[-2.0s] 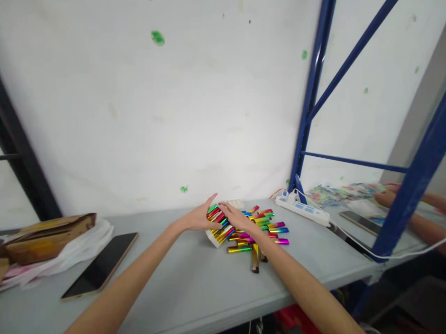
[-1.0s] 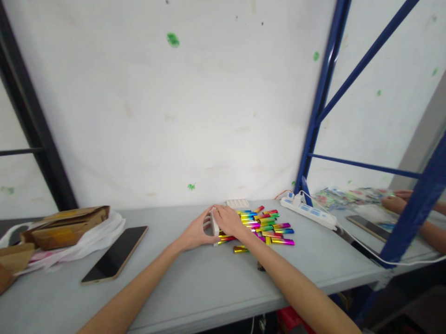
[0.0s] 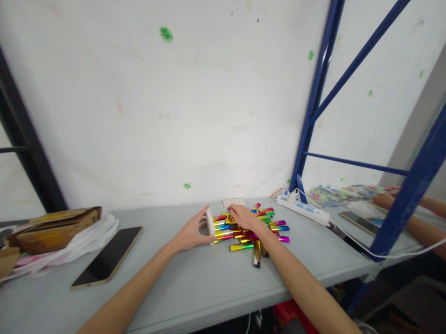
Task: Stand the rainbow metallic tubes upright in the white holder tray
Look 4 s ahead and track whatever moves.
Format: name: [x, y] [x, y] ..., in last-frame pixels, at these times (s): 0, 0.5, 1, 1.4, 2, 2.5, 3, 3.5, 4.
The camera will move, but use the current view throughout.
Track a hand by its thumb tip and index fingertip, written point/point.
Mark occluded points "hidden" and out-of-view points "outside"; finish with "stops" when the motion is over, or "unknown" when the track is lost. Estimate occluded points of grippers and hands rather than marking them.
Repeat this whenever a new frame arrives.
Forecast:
white holder tray: [210, 225] [211, 224] [212, 226] [211, 228] [204, 228] [197, 219] [200, 216] [218, 204] [218, 203]
bunch of rainbow metallic tubes: [224, 228] [223, 233] [223, 235] [222, 236] [222, 239] [226, 234] stops
left hand: [216, 239]/[210, 206] [216, 239]/[212, 206] [216, 240]/[214, 209] [214, 240]/[213, 208] [208, 239]/[208, 209] [200, 228]/[195, 216] [189, 221]/[193, 217] [211, 208]/[211, 206] [211, 208]/[210, 206]
right hand: [231, 211]/[228, 212] [215, 223]/[213, 222] [215, 224]/[212, 222] [215, 223]/[212, 219] [211, 229]/[211, 228] [232, 211]/[231, 208] [217, 219]/[215, 221] [242, 200]/[240, 201] [242, 204]/[238, 204]

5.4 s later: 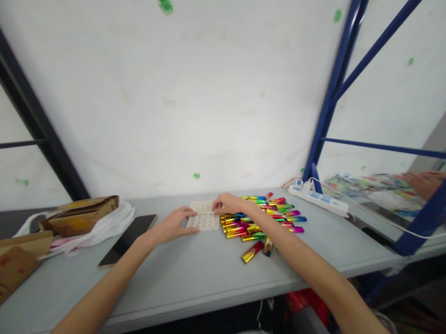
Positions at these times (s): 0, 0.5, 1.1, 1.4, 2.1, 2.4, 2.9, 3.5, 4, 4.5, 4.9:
white holder tray: [203, 222] [201, 223] [203, 226] [203, 231] [218, 227] [212, 232] [212, 231] [212, 233] [213, 231] [215, 236] [216, 236]
white holder tray: [203, 207] [202, 208] [202, 211] [208, 218] stops
red and gold metallic tube: [252, 251] [252, 251] [252, 251] [252, 251] [252, 251] [252, 251] [252, 251] [237, 220] [214, 201] [220, 205] [218, 206]
left hand: [199, 230]/[198, 215] [195, 230]/[196, 217] [197, 235]/[197, 221] [197, 241]/[198, 226] [214, 237]/[210, 223] [206, 244]/[204, 227] [207, 243]/[204, 227] [207, 245]/[205, 228] [208, 246]/[207, 224] [209, 252]/[209, 227] [210, 252]/[210, 227]
right hand: [216, 212]/[213, 211] [215, 213]/[214, 214] [215, 214]/[218, 216] [227, 211]/[225, 210] [262, 240]/[256, 236] [248, 229]/[246, 227] [250, 229]/[252, 228] [245, 224]/[239, 222] [217, 189]/[213, 191] [218, 196]/[222, 209] [217, 194]/[215, 209]

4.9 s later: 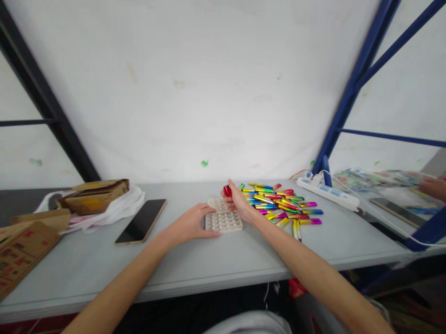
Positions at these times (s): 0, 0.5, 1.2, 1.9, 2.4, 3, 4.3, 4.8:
red and gold metallic tube: [228, 193] [211, 190] stops
silver and gold metallic tube: hidden hidden hidden hidden hidden hidden [253, 184] [222, 184]
right hand: [226, 182]/[224, 196] [208, 186]/[209, 185] [210, 200]/[210, 197] [264, 195]/[261, 192] [253, 197]/[250, 197] [256, 194]/[254, 195] [252, 180]/[251, 179] [217, 181]/[220, 191]

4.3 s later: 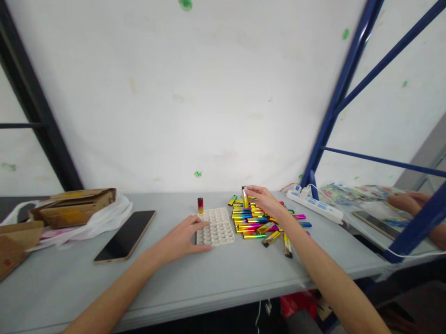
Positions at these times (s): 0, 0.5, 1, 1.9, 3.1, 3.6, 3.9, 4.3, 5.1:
silver and gold metallic tube: [245, 197] [215, 196] [218, 201] [210, 207] stops
left hand: [210, 248]/[211, 225] [210, 248]/[212, 226] [211, 249]/[212, 226] [208, 258]/[212, 231] [210, 246]/[212, 223] [211, 245]/[212, 222] [211, 247]/[212, 223] stops
right hand: [245, 192]/[243, 191] [210, 192]/[212, 202] [213, 198]/[217, 208] [208, 214]/[212, 212] [253, 203]/[249, 202] [250, 205]/[249, 205] [242, 206]/[242, 206] [229, 197]/[233, 195] [222, 190]/[228, 203]

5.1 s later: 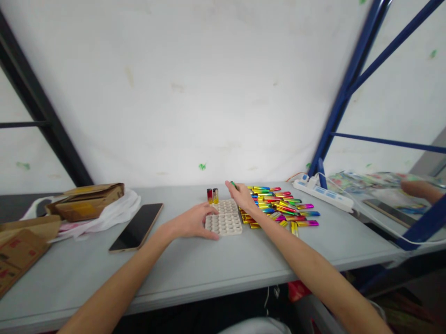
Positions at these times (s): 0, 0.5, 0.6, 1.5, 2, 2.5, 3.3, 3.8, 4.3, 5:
green and gold metallic tube: [233, 186] [230, 188] [227, 189] [222, 195] stops
blue and gold metallic tube: hidden hidden hidden hidden hidden hidden [239, 181] [235, 189] [229, 191] [228, 195]
right hand: [226, 182]/[233, 194] [223, 186]/[224, 193] [223, 186]/[222, 193] [222, 192]/[223, 190] [253, 203]/[251, 202] [253, 198]/[251, 196] [233, 176]/[233, 184] [229, 186]/[234, 195] [226, 188]/[230, 195] [227, 199]/[231, 198]

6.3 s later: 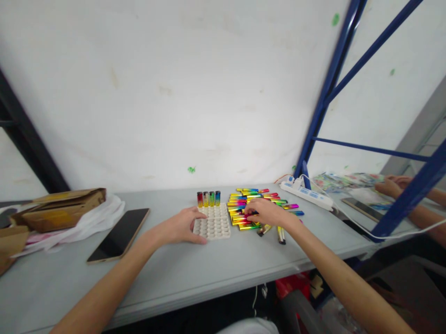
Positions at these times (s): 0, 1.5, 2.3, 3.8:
magenta and gold metallic tube: [243, 212] [226, 197] [230, 193] [224, 198]
right hand: [248, 218]/[246, 217] [221, 190]/[221, 191] [222, 190]/[227, 202] [222, 201]/[226, 203]

